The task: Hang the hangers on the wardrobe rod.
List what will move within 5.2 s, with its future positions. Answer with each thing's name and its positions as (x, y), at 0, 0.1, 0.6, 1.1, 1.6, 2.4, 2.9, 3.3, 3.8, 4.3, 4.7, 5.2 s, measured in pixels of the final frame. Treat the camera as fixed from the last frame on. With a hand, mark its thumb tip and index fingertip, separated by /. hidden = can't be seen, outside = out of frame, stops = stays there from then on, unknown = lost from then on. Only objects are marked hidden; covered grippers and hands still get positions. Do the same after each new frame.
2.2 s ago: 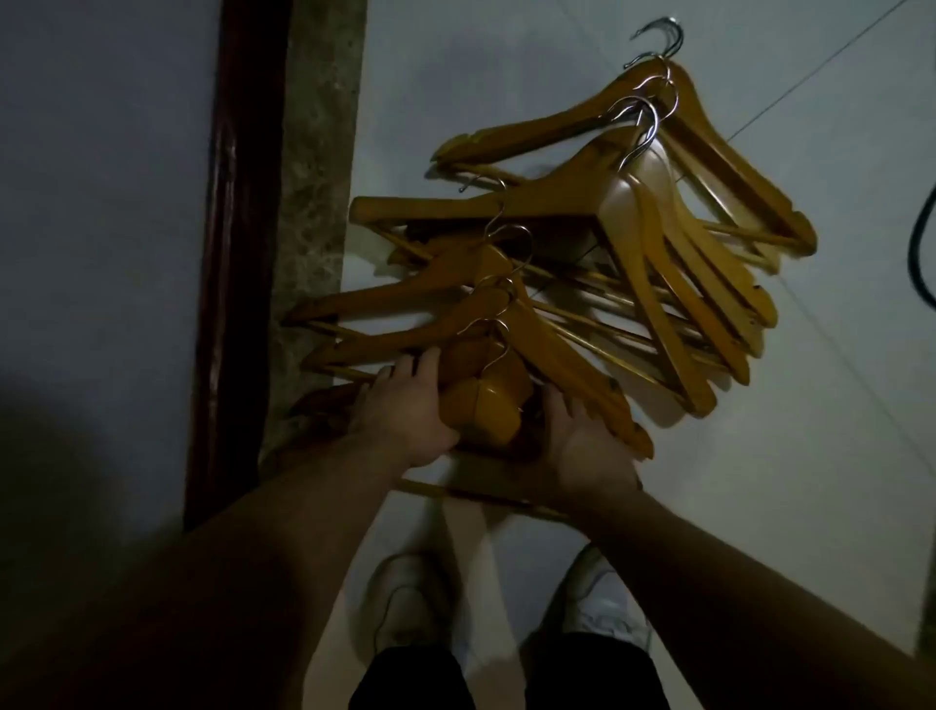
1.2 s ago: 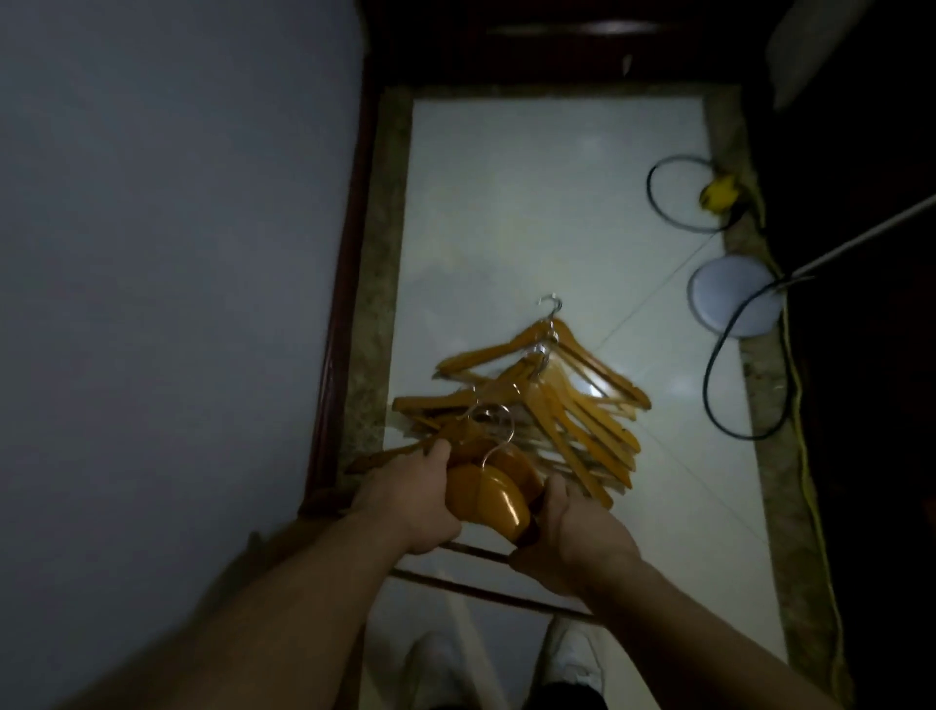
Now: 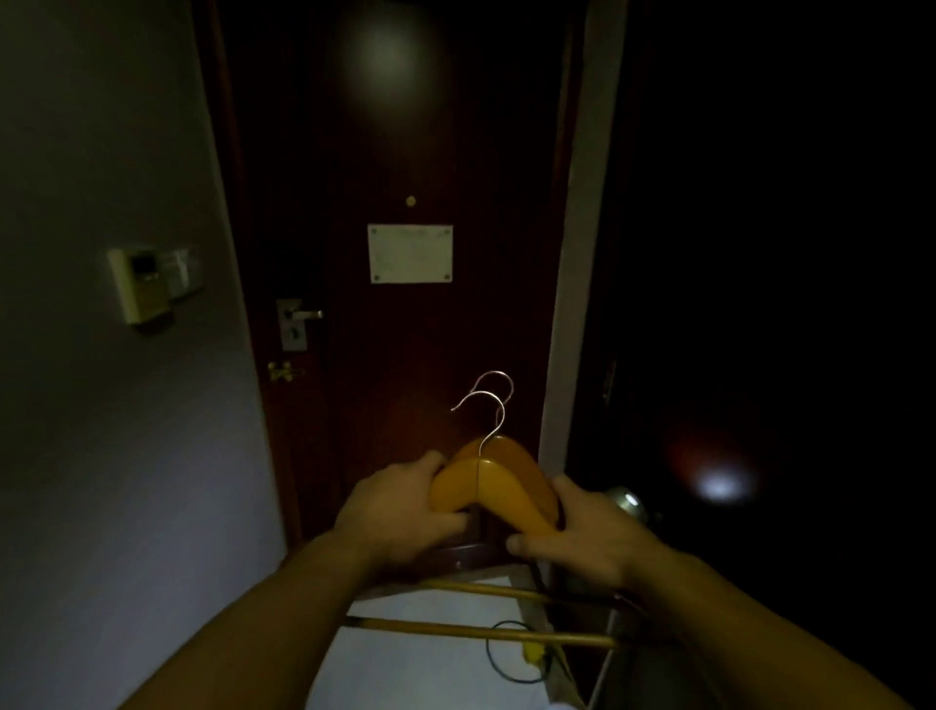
pair of wooden hangers: (486, 485) (512, 456) (759, 388) hidden hidden hidden outside outside hidden hidden outside outside
left hand: (476, 516)/(457, 481) (498, 489)/(480, 449) (789, 443)/(702, 363) unknown
right hand: (504, 545)/(527, 499) (534, 521)/(558, 476) (871, 528)/(870, 431) unknown

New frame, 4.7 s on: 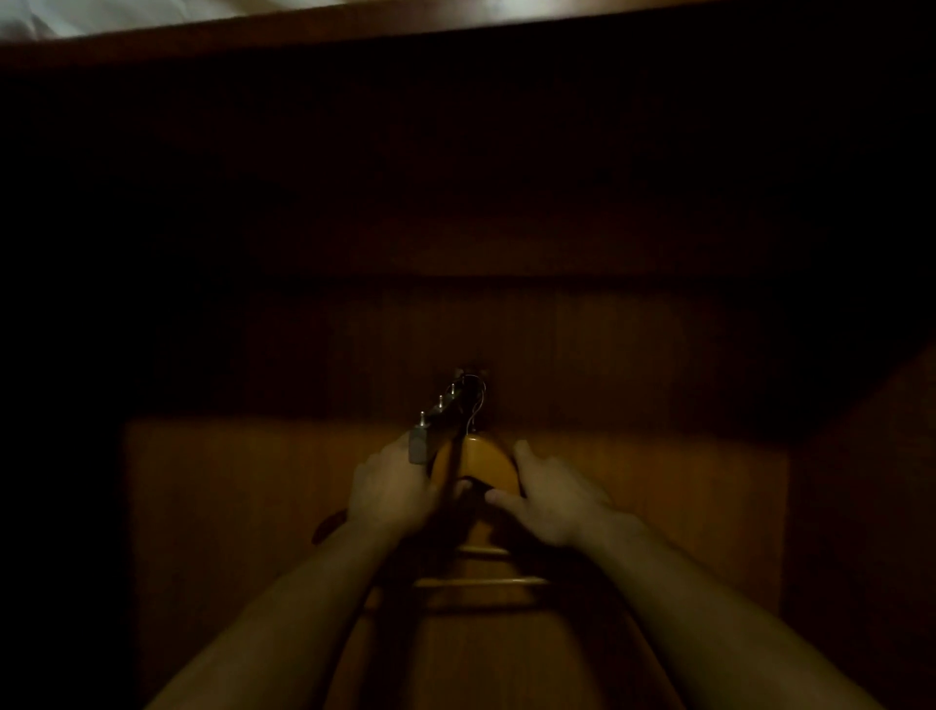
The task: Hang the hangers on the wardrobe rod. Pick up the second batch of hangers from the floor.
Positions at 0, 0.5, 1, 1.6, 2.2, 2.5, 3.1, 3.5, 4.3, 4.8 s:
left hand: (468, 477)/(436, 432) (446, 480)/(419, 454) (408, 523)/(383, 478) (226, 652)/(180, 579) unknown
right hand: (487, 489)/(507, 457) (502, 512)/(519, 476) (473, 555)/(488, 510) (258, 685)/(304, 594) unknown

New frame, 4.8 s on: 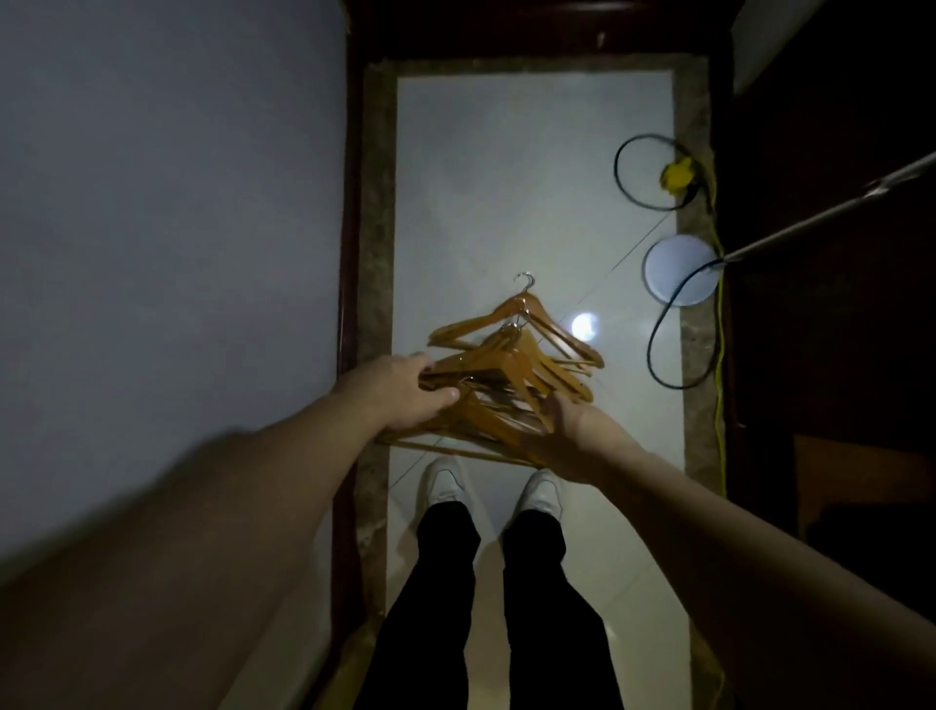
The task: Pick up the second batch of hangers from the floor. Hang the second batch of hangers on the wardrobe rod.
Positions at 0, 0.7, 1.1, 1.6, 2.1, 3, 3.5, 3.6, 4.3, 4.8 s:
pair of wooden hangers: (471, 411) (471, 411) (463, 407) (458, 397) (467, 392) (707, 52) hidden hidden hidden hidden
left hand: (461, 389)/(437, 364) (461, 416)/(445, 395) (458, 423)/(441, 389) (443, 406)/(439, 385) (453, 404)/(456, 384) (647, 96)/outside unknown
right hand: (526, 433)/(533, 405) (480, 434)/(499, 416) (469, 435)/(486, 409) (471, 419)/(482, 404) (478, 417)/(490, 413) (732, 140)/(761, 149) unknown

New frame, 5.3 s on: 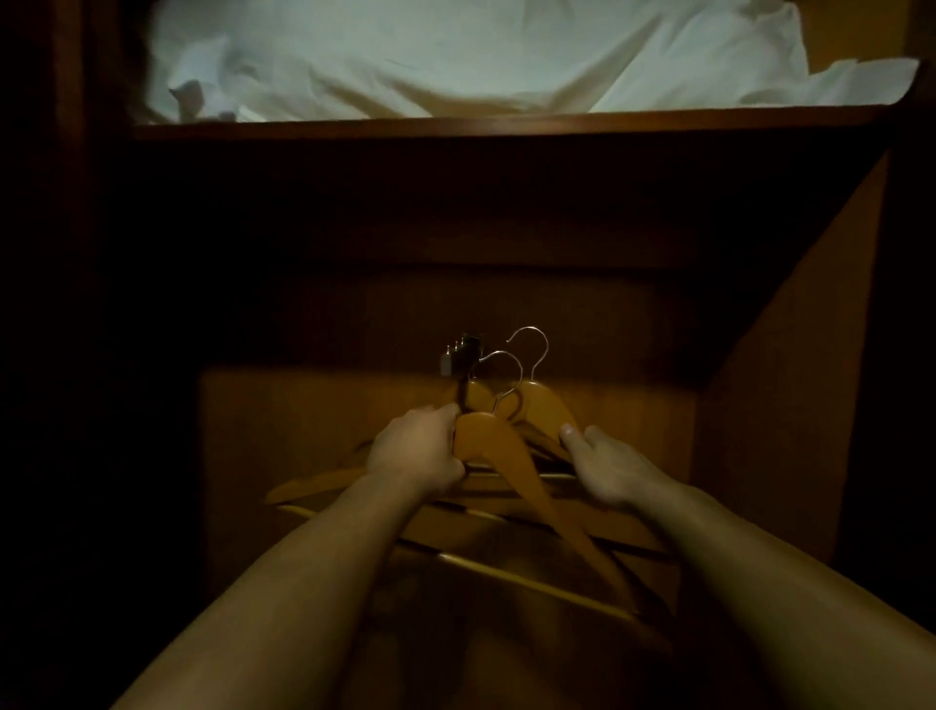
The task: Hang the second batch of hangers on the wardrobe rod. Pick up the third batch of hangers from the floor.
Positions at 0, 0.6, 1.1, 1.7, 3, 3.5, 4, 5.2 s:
pair of wooden hangers: (500, 436) (481, 414) (471, 413) (474, 420) (461, 405) stops
left hand: (462, 460)/(464, 436) (451, 441)/(460, 421) (441, 440)/(443, 430) (449, 441)/(456, 425) (457, 424)/(434, 405) (436, 427)/(406, 418) (383, 455)/(352, 433) unknown
right hand: (562, 422)/(570, 439) (515, 388)/(523, 406) (498, 394)/(509, 402) (506, 395)/(521, 404) (474, 405)/(489, 419) (480, 423)/(505, 434) (451, 446)/(479, 435) unknown

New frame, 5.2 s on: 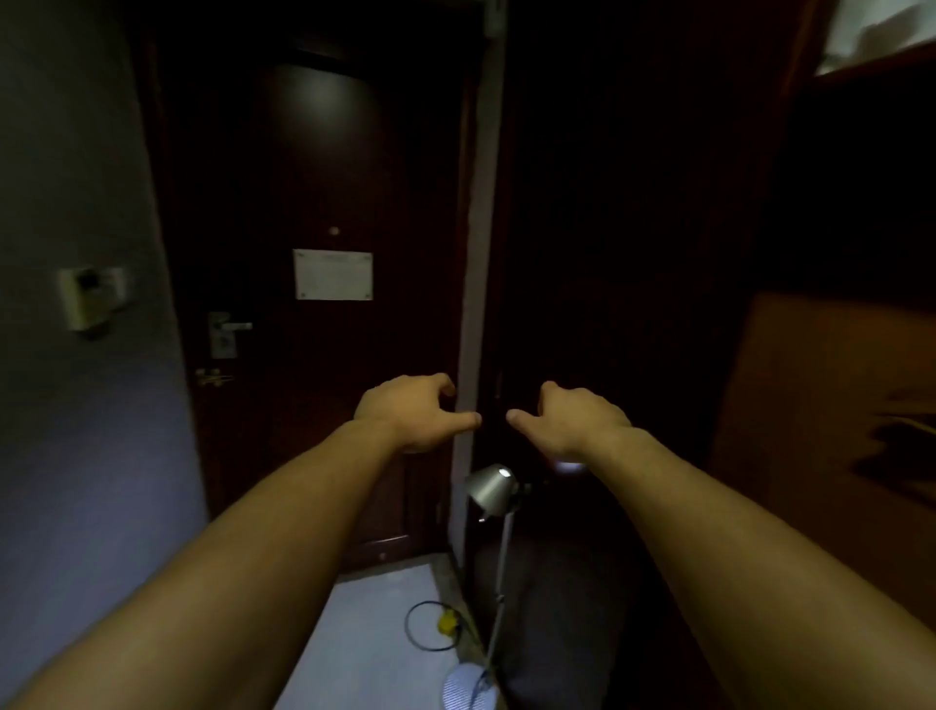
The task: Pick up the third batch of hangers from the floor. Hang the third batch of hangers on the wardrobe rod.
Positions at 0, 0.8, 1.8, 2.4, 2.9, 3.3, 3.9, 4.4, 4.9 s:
pair of wooden hangers, one thick: hidden outside outside outside outside outside outside outside (346, 673)
left hand: (484, 414)/(453, 386) (248, 535)/(227, 514) (305, 692)/(290, 693) outside outside outside outside outside (314, 697)/(313, 694)
right hand: (508, 410)/(544, 403) (257, 542)/(295, 527) outside outside outside outside outside outside (369, 698)/(373, 682)

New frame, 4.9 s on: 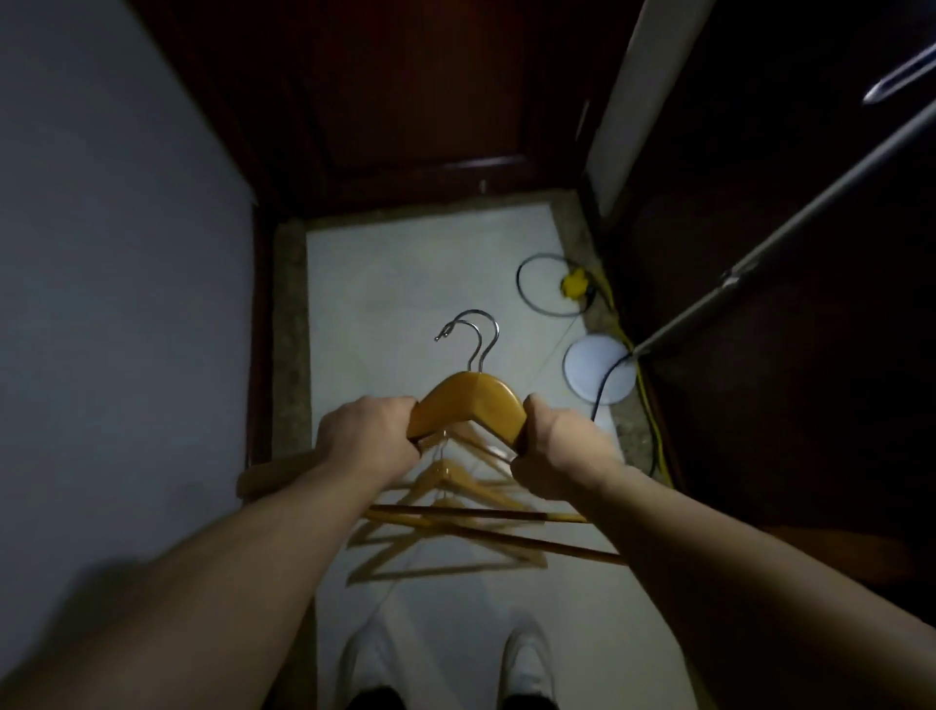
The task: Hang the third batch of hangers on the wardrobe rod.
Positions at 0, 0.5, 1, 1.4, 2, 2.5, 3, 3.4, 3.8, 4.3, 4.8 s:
pair of wooden hangers, one thick: (471, 404) outside hidden hidden hidden hidden hidden hidden hidden hidden hidden
left hand: (413, 437)/(411, 430) outside unknown
right hand: (521, 454)/(527, 427) outside unknown

